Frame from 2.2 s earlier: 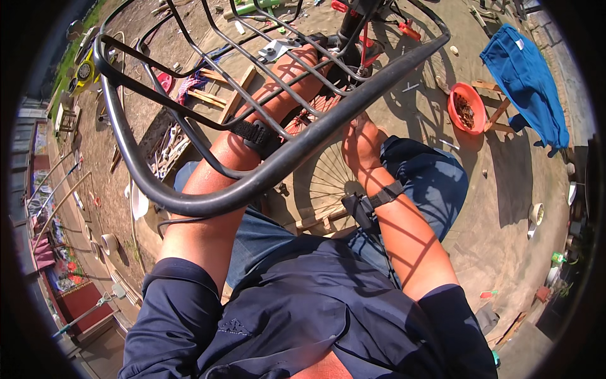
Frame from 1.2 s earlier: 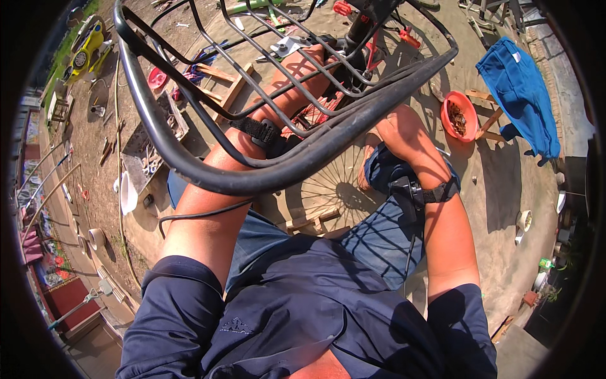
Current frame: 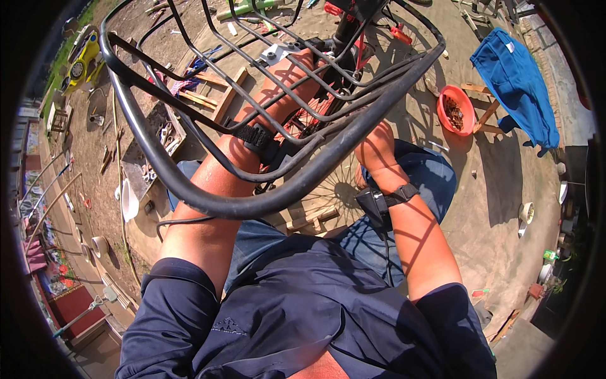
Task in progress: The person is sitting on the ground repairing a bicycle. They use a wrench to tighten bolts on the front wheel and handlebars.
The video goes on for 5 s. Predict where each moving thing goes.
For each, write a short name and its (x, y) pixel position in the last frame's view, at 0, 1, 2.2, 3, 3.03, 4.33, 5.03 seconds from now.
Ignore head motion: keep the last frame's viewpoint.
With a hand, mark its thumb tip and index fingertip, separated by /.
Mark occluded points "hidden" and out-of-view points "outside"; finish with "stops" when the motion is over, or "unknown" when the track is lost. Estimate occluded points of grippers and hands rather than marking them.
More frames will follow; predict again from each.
open-end steel wrench: hidden hidden (261, 133) (267, 109) (268, 109) stops
red bicycle with black wire basket: (329, 71) (329, 70) (327, 47) (354, 31) stops
right hand: (353, 118)/(353, 120) (350, 117)/(346, 112) (281, 148)/(279, 142) (393, 94)/(396, 90) (393, 93)/(396, 90) (398, 81)/(395, 78) (408, 75)/(401, 72)

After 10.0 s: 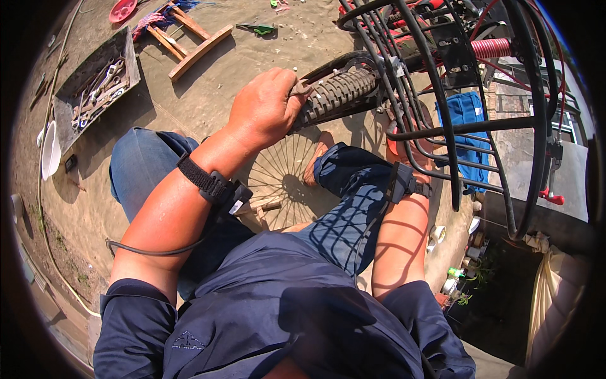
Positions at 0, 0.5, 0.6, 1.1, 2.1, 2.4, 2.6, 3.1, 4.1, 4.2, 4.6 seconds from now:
open-end steel wrench: (297, 89) (297, 90) (298, 91) (295, 94) (289, 91) (295, 90) (302, 89) (300, 90) (294, 90) (291, 89) (232, 90)
red bicycle with black wire basket: (412, 65) (414, 66) (414, 67) (400, 69) (397, 65) (406, 66) (413, 67) (417, 64) (410, 66) (403, 66) (377, 74)
left hand: (304, 94)/(290, 89) (303, 93)/(290, 89) (304, 93)/(290, 89) (296, 98)/(285, 92) (299, 95)/(288, 90) (296, 92)/(284, 88) (302, 93)/(289, 89) (302, 94)/(291, 88) (299, 92)/(288, 86) (295, 90)/(283, 86) (236, 100)/(236, 107)
right hand: (411, 115)/(405, 103) (397, 120)/(392, 106) (395, 121)/(391, 106) (403, 107)/(399, 100) (406, 113)/(400, 103) (406, 108)/(397, 97) (413, 110)/(406, 99) (408, 111)/(402, 99) (399, 109)/(395, 96) (400, 106)/(397, 93) (393, 102)/(387, 90)

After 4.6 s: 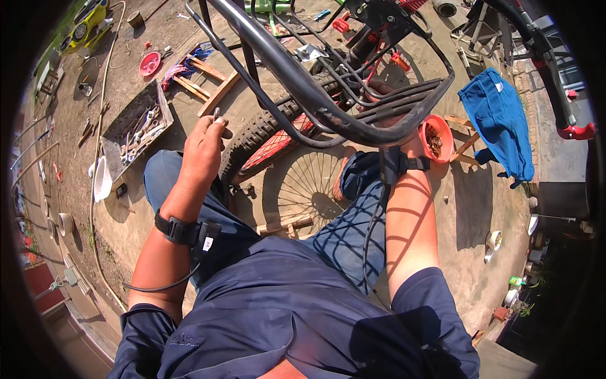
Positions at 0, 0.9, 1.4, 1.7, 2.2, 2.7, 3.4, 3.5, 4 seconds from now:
open-end steel wrench: (216, 117) (333, 146) (332, 133) (349, 131) (357, 126) (339, 124) (328, 131) (329, 131) (357, 128)
left hand: (218, 123)/(224, 129) (341, 129)/(343, 134) (341, 110)/(347, 117) (358, 110)/(360, 114) (366, 103)/(369, 110) (351, 102)/(357, 110) (338, 105)/(344, 115) (339, 104)/(346, 115) (364, 108)/(368, 110)
right hand: (370, 91)/(363, 83) (357, 86)/(348, 80) (357, 87)/(349, 81) (363, 83)/(352, 78) (365, 83)/(357, 79) (360, 88)/(352, 80) (358, 89)/(351, 82) (358, 89)/(352, 83) (369, 79)/(358, 85)

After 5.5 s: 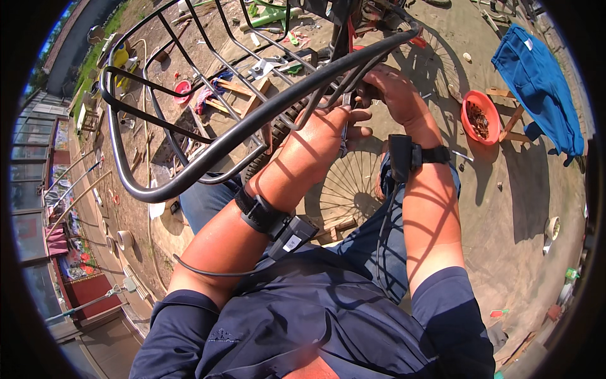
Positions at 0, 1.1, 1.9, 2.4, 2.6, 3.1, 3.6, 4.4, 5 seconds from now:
open-end steel wrench: (345, 125) hidden (327, 114) (356, 99) (370, 93) (382, 99) stops
left hand: (350, 105)/(356, 105) (320, 108)/(325, 110) (327, 113)/(331, 112) (343, 109)/(345, 102) (361, 108)/(355, 99) (357, 82)/(349, 83) stops
right hand: (364, 71)/(353, 73) (356, 84)/(347, 76) (356, 81)/(350, 74) (372, 77)/(365, 74) (377, 91)/(369, 90) (394, 77)/(381, 74) (395, 76)/(383, 74) (393, 76)/(379, 74) (389, 76)/(378, 77)

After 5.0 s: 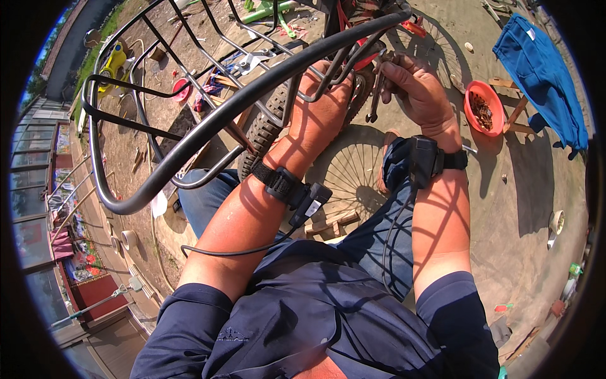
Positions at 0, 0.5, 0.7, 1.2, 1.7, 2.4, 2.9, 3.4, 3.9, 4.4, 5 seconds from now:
open-end steel wrench: (378, 90) (351, 115) (347, 121) (355, 112) (350, 109) (334, 104) (324, 95) (321, 90) (333, 106) (280, 111) (235, 119)
red bicycle with black wire basket: (322, 55) (321, 58) (323, 58) (322, 58) (324, 60) (322, 60) (319, 59) (316, 59) (324, 63) (319, 71) (363, 36)
left hand: (354, 76)/(347, 76) (354, 119)/(350, 125) (350, 121)/(352, 135) (360, 109)/(359, 124) (356, 103)/(357, 118) (337, 107)/(339, 109) (322, 100)/(329, 98) (313, 97)/(318, 103) (331, 114)/(330, 115) (240, 123)/(239, 114) (235, 130)/(238, 128)
right hand: (386, 66)/(375, 68) (356, 76)/(353, 83) (352, 65)/(351, 62) (348, 65)/(348, 62) (346, 66)/(346, 63) (347, 66)/(346, 63) (343, 67)/(343, 63) (342, 68)/(341, 63) (347, 69)/(345, 67) (355, 90)/(360, 85) (373, 108)/(366, 106)

